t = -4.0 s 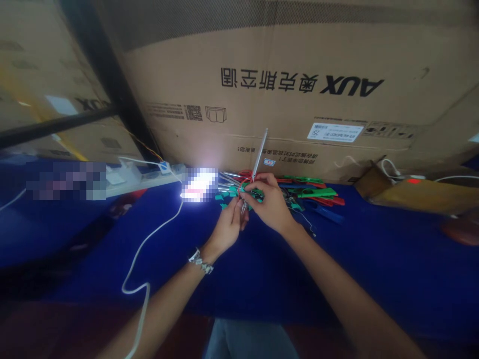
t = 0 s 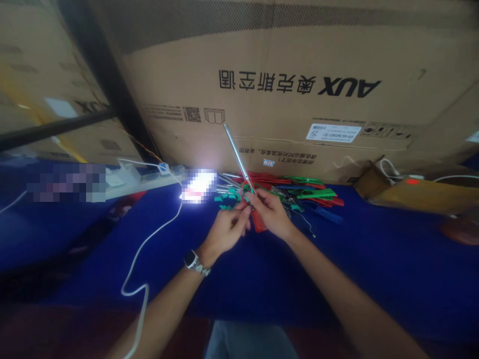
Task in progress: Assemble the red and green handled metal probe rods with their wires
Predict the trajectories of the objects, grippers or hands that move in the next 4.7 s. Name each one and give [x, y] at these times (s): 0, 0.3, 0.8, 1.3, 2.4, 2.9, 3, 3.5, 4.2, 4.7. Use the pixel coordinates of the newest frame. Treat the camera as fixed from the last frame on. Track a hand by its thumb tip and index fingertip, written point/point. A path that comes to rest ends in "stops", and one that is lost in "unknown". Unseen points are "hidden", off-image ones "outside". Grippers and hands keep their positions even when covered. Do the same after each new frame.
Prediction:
red-handled metal probe rod with wires: [249, 184] [239, 195] [239, 200] [239, 201] [248, 203] [248, 204] [249, 202] [248, 202] stops
left hand: [249, 208]/[247, 229] [240, 197]/[240, 204] [243, 199]/[243, 208] [238, 196]/[238, 206] [250, 206]/[257, 206] [247, 205]/[255, 204] [249, 203]/[255, 203] [252, 205]/[256, 203] [249, 199]/[256, 198] [247, 204]/[254, 199]
right hand: [246, 193]/[247, 201] [242, 210]/[246, 215] [249, 207]/[252, 207] [249, 208]/[249, 196] [255, 210]/[255, 196] [255, 212]/[252, 192] [255, 211]/[252, 190] [256, 210]/[253, 187] [256, 205]/[255, 186] [254, 206]/[252, 186]

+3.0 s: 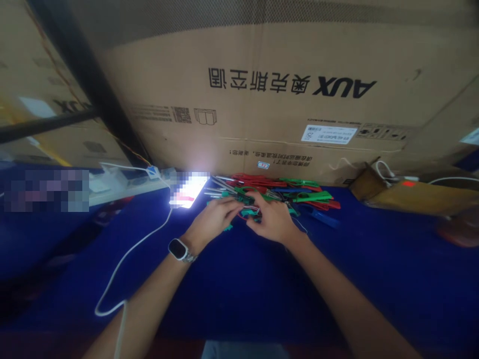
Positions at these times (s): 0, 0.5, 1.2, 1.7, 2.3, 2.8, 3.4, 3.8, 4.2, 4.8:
left hand: [242, 209]/[248, 209] [245, 212]/[249, 209] [242, 204]/[249, 204] [240, 210]/[247, 204] [239, 207]/[246, 204] [245, 207]/[244, 210] [238, 210]/[241, 204] [232, 209]/[242, 204] [235, 204]/[238, 205] [239, 207]/[239, 205]
right hand: [249, 218]/[246, 195] [250, 216]/[246, 191] [249, 211]/[249, 190] [247, 212]/[246, 191] [249, 215]/[244, 191] [245, 212]/[248, 198] [245, 211]/[247, 208] stops

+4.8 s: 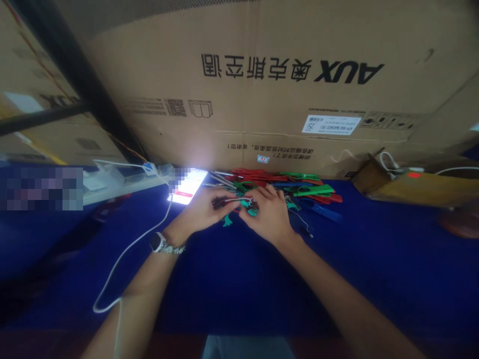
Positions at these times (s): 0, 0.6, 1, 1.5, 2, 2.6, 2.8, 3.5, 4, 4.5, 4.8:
red-handled metal probe rod with wires: [236, 199] [235, 203] [232, 204] [232, 205] [232, 205] [230, 207] stops
left hand: [238, 203]/[239, 200] [240, 206]/[235, 211] [237, 207]/[232, 213] [234, 209]/[233, 212] [234, 209]/[232, 213] [234, 211]/[235, 213] stops
right hand: [242, 206]/[245, 202] [239, 209]/[241, 205] [239, 215]/[236, 197] [253, 211]/[249, 202] [253, 210]/[249, 207] [252, 207]/[245, 204] [248, 206]/[246, 206] [239, 212]/[245, 222] [238, 213]/[242, 219] [239, 209]/[241, 216] [249, 214]/[240, 218]

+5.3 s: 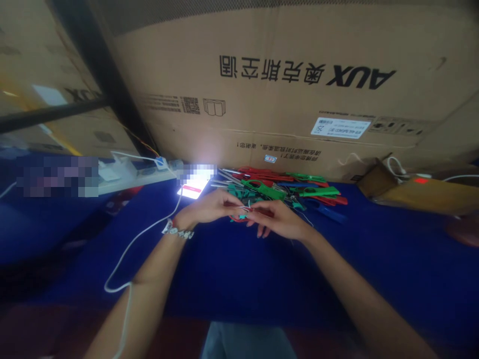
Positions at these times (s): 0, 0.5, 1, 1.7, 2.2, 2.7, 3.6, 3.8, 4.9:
red-handled metal probe rod with wires: [239, 207] [240, 208] [241, 205] [242, 201] [245, 198] [247, 198] [251, 197] [249, 193] [248, 192]
left hand: [247, 214]/[246, 217] [246, 215]/[247, 209] [227, 209]/[230, 201] [230, 200]/[234, 194] [238, 192]/[243, 177] [243, 191]/[247, 183] [248, 195]/[252, 167] [226, 176]/[226, 181] [239, 179]/[238, 184]
right hand: [247, 214]/[244, 217] [252, 217]/[247, 228] [259, 213]/[253, 226] [260, 210]/[256, 220] [263, 209]/[259, 217] [265, 208]/[260, 219] [268, 209]/[267, 219] [269, 207]/[269, 219] [266, 204]/[264, 217]

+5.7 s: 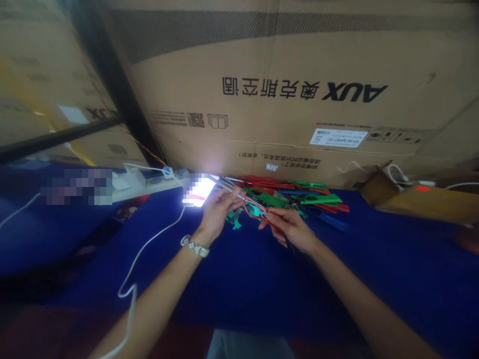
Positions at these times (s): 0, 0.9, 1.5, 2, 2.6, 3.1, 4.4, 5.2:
red-handled metal probe rod with wires: [248, 200] [247, 205] [242, 198] [240, 198] [239, 197] [238, 197] [242, 198] [246, 201]
left hand: [242, 191]/[240, 189] [245, 194]/[246, 196] [239, 188]/[240, 191] [237, 189]/[237, 192] [235, 188]/[235, 191] [235, 187]/[236, 192] [242, 190]/[239, 197] [250, 195]/[247, 199]
right hand: [266, 214]/[262, 226] [260, 218]/[254, 226] [259, 216]/[254, 222] [261, 221]/[250, 220] [261, 218]/[252, 218] [261, 218]/[254, 213] [249, 221]/[247, 210] [254, 207]/[253, 208]

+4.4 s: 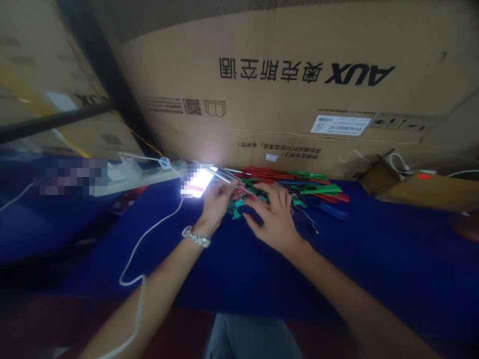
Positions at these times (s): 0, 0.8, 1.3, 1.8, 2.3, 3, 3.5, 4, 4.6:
red-handled metal probe rod with wires: [241, 187] [244, 190] [246, 192] stops
left hand: [240, 179]/[238, 187] [249, 183]/[246, 189] [249, 185]/[245, 191] [248, 185]/[245, 191] [251, 185]/[248, 189] [254, 187]/[252, 191] [251, 187]/[249, 187] [252, 190]/[250, 193] [254, 189]/[249, 197]
right hand: [248, 210]/[246, 199] [252, 196]/[251, 198] [255, 197]/[256, 201] [255, 197]/[255, 199] [253, 203]/[254, 205] [256, 205]/[262, 213] [257, 205]/[261, 213] [259, 206]/[261, 211] [257, 208]/[257, 211]

